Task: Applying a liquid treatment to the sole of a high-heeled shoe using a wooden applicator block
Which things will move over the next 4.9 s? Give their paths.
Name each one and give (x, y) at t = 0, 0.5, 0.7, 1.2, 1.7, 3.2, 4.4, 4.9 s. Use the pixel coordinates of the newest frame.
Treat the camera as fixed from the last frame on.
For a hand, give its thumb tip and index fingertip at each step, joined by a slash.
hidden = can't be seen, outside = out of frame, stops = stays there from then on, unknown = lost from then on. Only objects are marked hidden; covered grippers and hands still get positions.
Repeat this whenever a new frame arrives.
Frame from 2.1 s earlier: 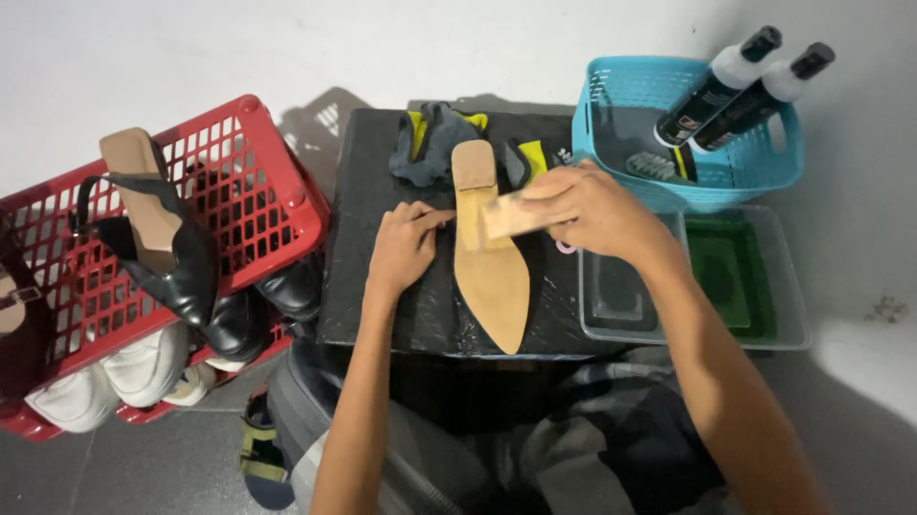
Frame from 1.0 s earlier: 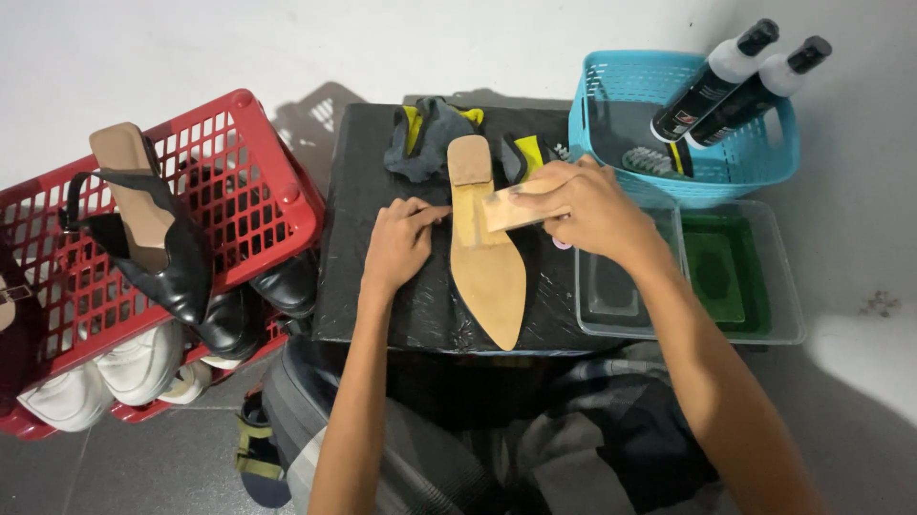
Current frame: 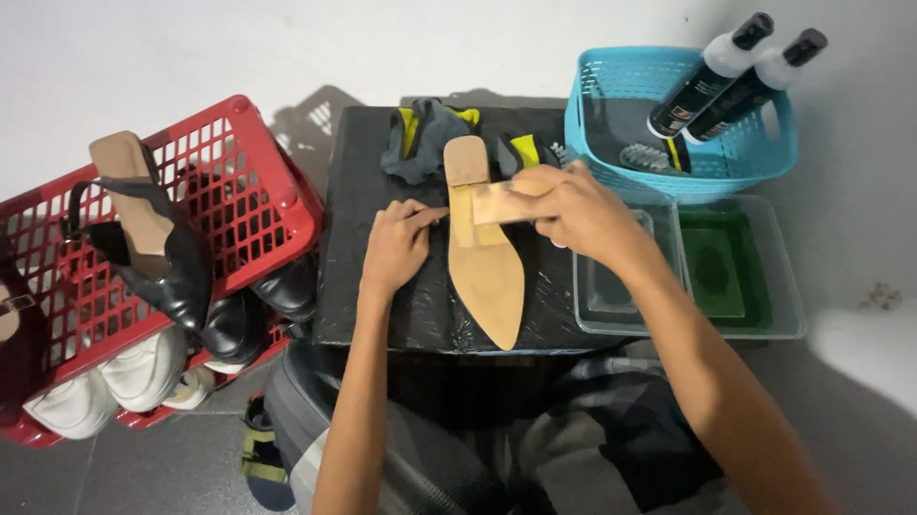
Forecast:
wooden block brush: (512, 202) (512, 210) (519, 213) (514, 205) (517, 201) (508, 209) (493, 203) (495, 200)
left hand: (425, 220)/(450, 215) (424, 222)/(450, 213) (424, 222)/(448, 215) (429, 224)/(451, 213) (439, 224)/(451, 211) (439, 223)/(451, 212) (429, 238)/(448, 212) (435, 231)/(449, 215)
right hand: (531, 224)/(508, 206) (529, 234)/(508, 216) (540, 241)/(520, 214) (521, 235)/(504, 203) (524, 235)/(518, 190) (511, 249)/(521, 199) (496, 233)/(499, 197) (510, 229)/(497, 205)

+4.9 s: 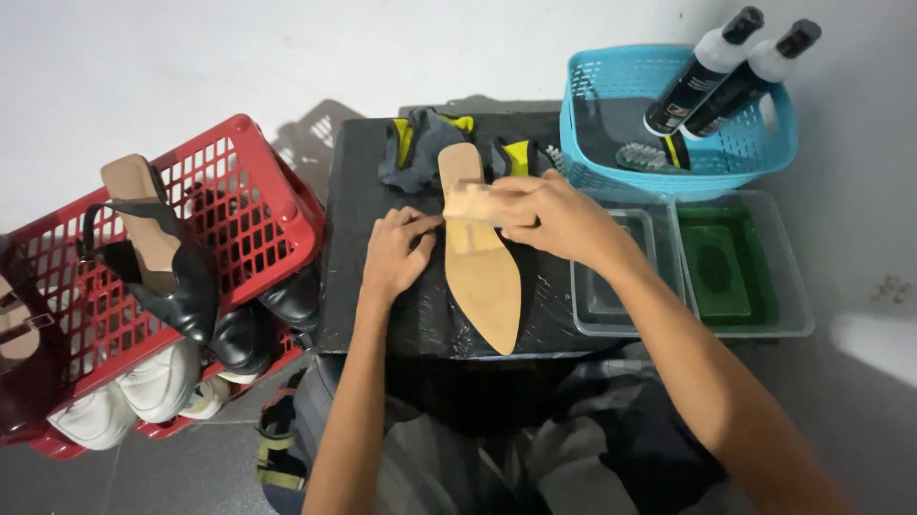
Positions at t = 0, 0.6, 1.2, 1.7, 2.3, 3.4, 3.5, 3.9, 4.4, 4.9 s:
wooden block brush: (487, 206) (486, 204) (483, 202) (484, 198) (485, 227) (483, 203) (477, 222) (487, 206) (484, 222) (488, 212)
right hand: (503, 234)/(490, 211) (497, 233)/(497, 189) (504, 230)/(500, 194) (510, 221)/(502, 198) (509, 247)/(489, 215) (505, 231)/(494, 201) (500, 247)/(487, 214) (506, 238)/(504, 201) (508, 246)/(499, 211) (508, 244)/(498, 207)

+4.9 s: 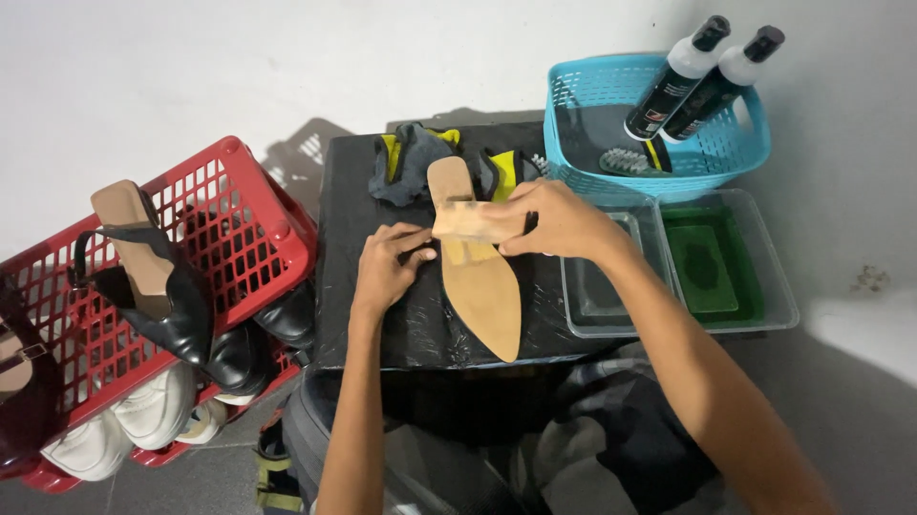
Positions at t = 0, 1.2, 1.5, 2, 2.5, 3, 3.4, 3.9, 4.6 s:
right hand: (499, 253)/(488, 217) (502, 247)/(488, 214) (503, 250)/(488, 220) (499, 235)/(490, 206) (499, 247)/(485, 214) (498, 256)/(487, 222) (498, 251)/(481, 217) (492, 238)/(481, 181) (499, 239)/(480, 193)

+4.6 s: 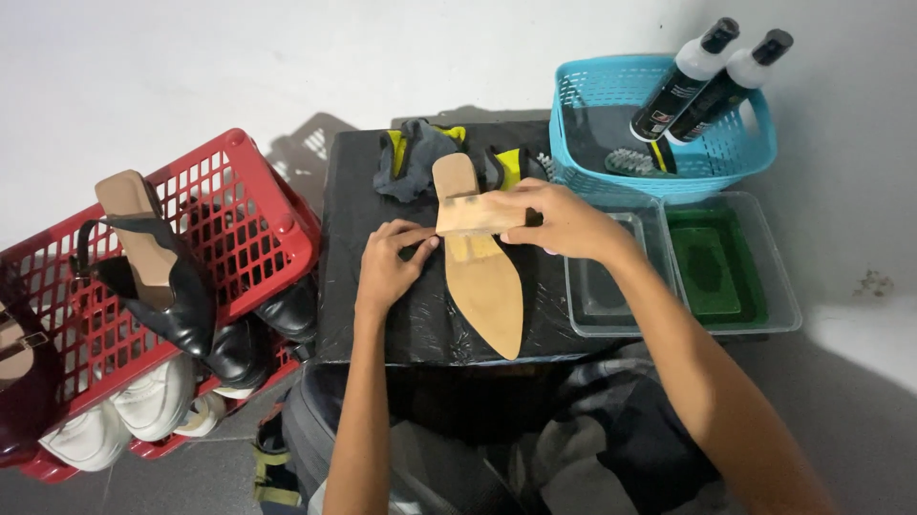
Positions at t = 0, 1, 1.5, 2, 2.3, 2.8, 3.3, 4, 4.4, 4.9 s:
right hand: (504, 237)/(486, 191) (502, 243)/(479, 203) (506, 231)/(490, 195) (507, 243)/(490, 205) (508, 239)/(492, 200) (505, 246)/(487, 208) (508, 235)/(499, 201) (503, 249)/(485, 210) (506, 234)/(483, 197) (508, 221)/(489, 178)

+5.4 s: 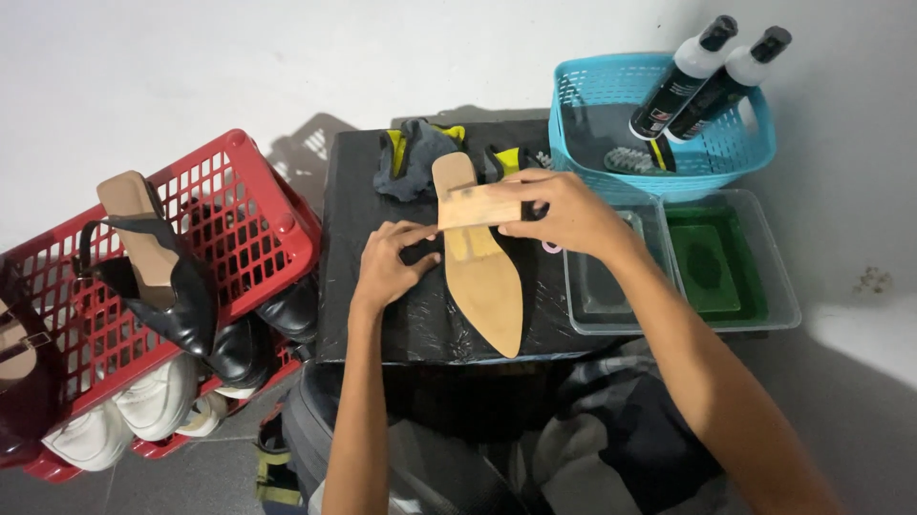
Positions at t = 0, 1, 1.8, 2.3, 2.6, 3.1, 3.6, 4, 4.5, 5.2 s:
left hand: (438, 259)/(440, 230) (438, 248)/(441, 229) (437, 245)/(438, 230) (433, 241)/(438, 232) (434, 240)/(435, 232) stops
right hand: (504, 229)/(490, 190) (507, 236)/(493, 196) (494, 241)/(490, 209) (502, 240)/(488, 206) (504, 237)/(488, 197) (517, 224)/(490, 191) (513, 236)/(498, 207) (513, 229)/(496, 198) (517, 245)/(496, 211) (516, 224)/(501, 197)

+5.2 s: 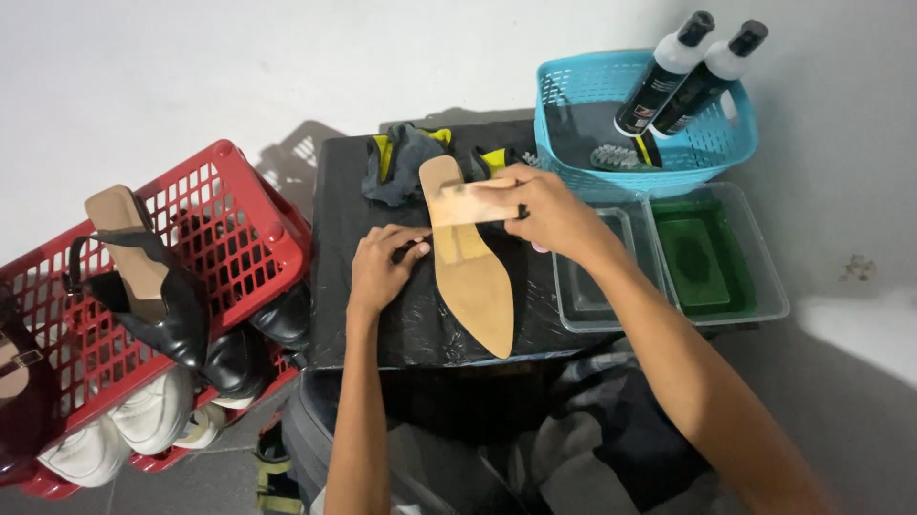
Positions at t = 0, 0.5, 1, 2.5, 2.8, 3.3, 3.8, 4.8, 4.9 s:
wooden block brush: (474, 203) (467, 217) (473, 211) (473, 210) (473, 207) (469, 216) (468, 226) (472, 210) (470, 222)
right hand: (503, 225)/(487, 199) (497, 237)/(483, 210) (505, 231)/(488, 209) (498, 228)/(479, 202) (502, 224)/(479, 198) (499, 227)/(475, 201) (499, 238)/(474, 214) (498, 235)/(484, 210) (496, 243)/(482, 218)

